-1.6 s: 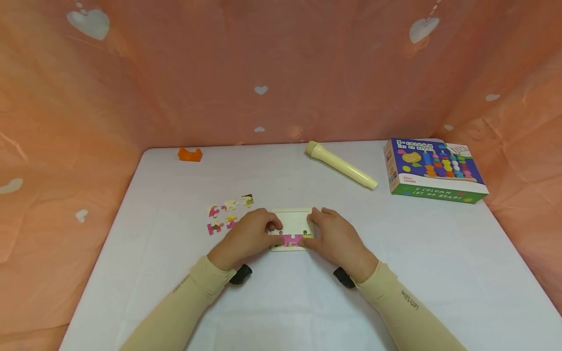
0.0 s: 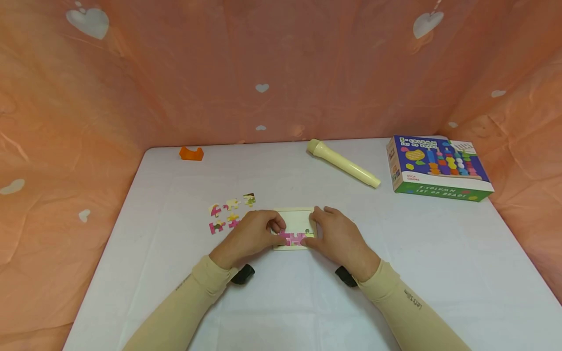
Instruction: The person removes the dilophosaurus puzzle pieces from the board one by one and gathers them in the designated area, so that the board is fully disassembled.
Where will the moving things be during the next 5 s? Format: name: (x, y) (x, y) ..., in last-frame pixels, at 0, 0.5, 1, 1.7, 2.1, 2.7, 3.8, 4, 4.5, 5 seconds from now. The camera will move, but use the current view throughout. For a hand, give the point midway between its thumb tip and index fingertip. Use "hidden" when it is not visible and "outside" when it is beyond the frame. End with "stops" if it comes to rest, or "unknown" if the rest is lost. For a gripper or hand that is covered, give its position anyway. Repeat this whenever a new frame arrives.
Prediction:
pink and green corner puzzle piece: (283, 238) (282, 240) (267, 236) (223, 246) stops
left hand: (283, 237) (283, 234) (265, 229) (220, 239) (218, 234) (271, 226) (291, 243) (291, 243) (292, 238) (286, 233)

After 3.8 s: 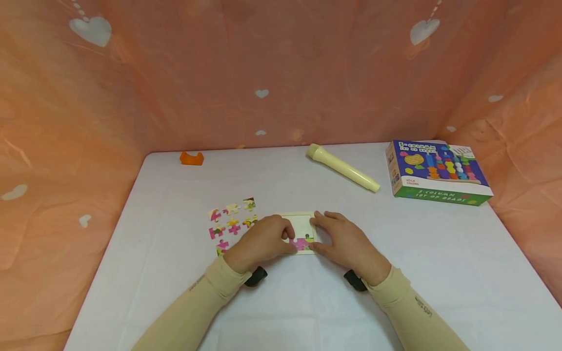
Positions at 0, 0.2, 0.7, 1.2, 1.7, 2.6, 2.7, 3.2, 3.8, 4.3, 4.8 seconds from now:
pink edge puzzle piece: (297, 245) (297, 245) (297, 243) (293, 240) (243, 238) stops
left hand: (291, 247) (291, 247) (292, 242) (286, 238) (237, 235) (240, 231) (250, 231) (305, 239) stops

